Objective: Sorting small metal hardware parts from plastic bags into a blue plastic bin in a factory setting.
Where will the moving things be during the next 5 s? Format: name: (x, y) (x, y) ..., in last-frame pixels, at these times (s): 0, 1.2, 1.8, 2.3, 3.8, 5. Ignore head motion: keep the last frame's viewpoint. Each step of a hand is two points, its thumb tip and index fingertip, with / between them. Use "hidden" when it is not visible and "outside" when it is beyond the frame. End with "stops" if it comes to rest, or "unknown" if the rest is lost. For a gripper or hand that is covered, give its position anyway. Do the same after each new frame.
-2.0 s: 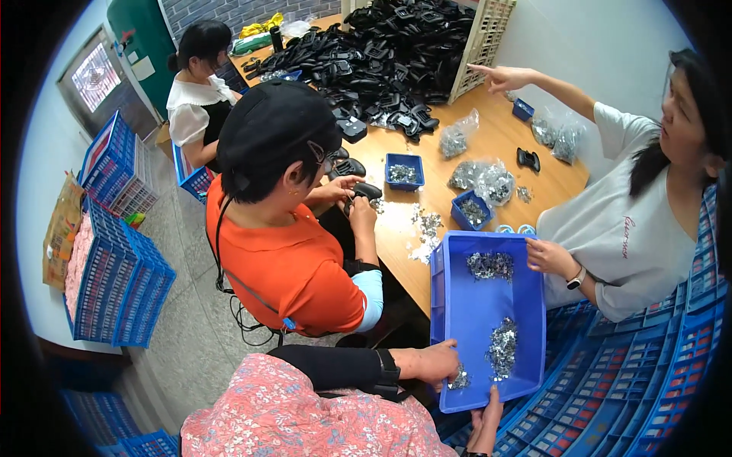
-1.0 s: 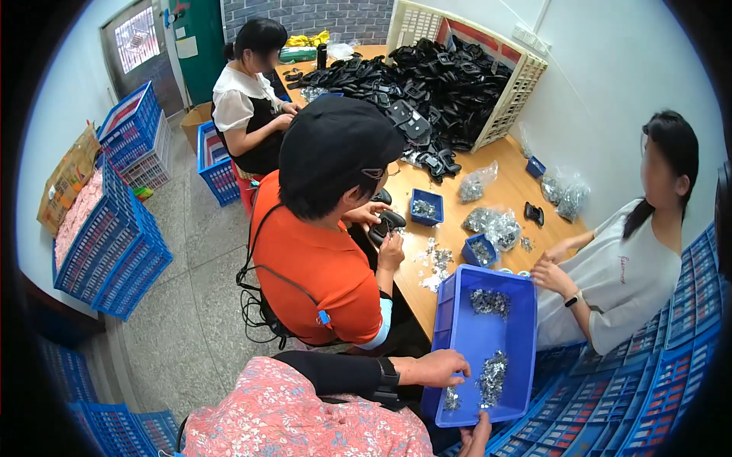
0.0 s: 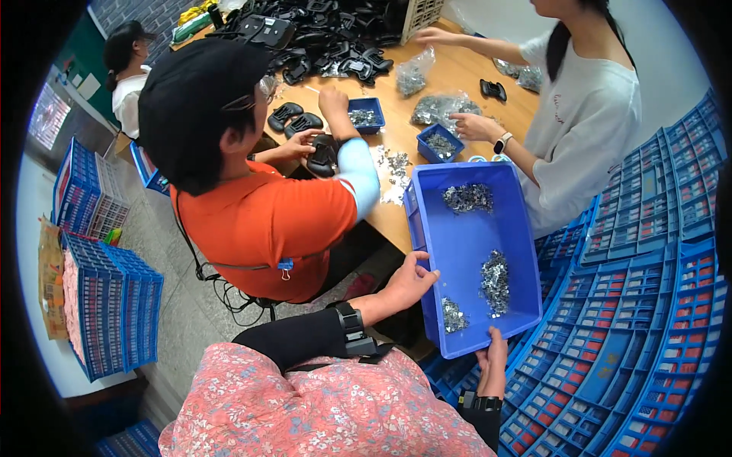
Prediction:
left hand: (438, 275)/(424, 259) (441, 266)/(430, 243) (444, 268)/(433, 247) (443, 267)/(432, 244) (435, 284)/(439, 254) (428, 270)/(419, 228)

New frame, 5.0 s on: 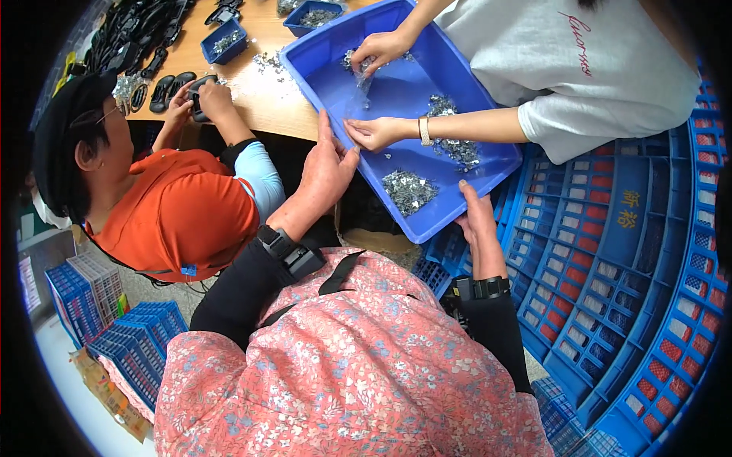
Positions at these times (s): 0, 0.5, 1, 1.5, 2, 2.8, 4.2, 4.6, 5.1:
left hand: (352, 151)/(319, 111) (359, 144)/(325, 118) (362, 147)/(331, 121) stops

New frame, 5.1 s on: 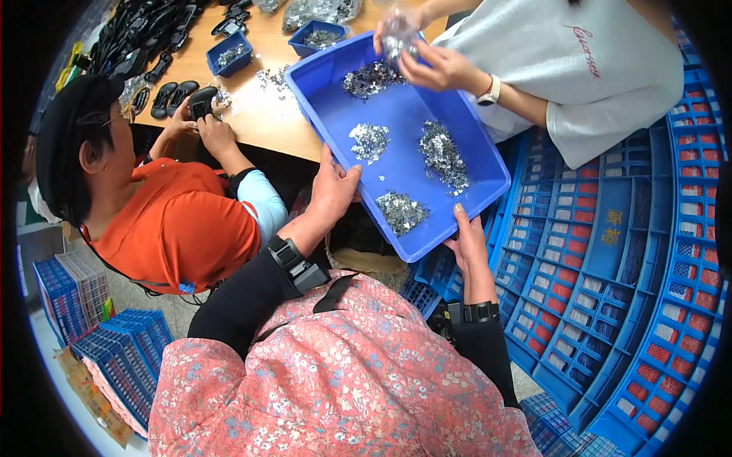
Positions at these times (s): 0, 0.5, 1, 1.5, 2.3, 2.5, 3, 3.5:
large blue plastic bin: (398, 141) (398, 136) (401, 136) (408, 155) (390, 224) (384, 245) (378, 276) (380, 316)
left hand: (360, 169)/(331, 142) (367, 158)/(344, 146) (364, 168)/(360, 156) (361, 193)/(362, 180) (359, 252)/(327, 220) (352, 272)/(321, 235) (348, 302)/(320, 258) (332, 324)/(314, 279)
right hand: (459, 205)/(465, 199) (449, 205)/(467, 198) (453, 216)/(468, 201) (468, 237)/(480, 221) (430, 332)/(451, 311) (425, 349)/(451, 328) (412, 370)/(439, 351) (374, 397)/(400, 386)

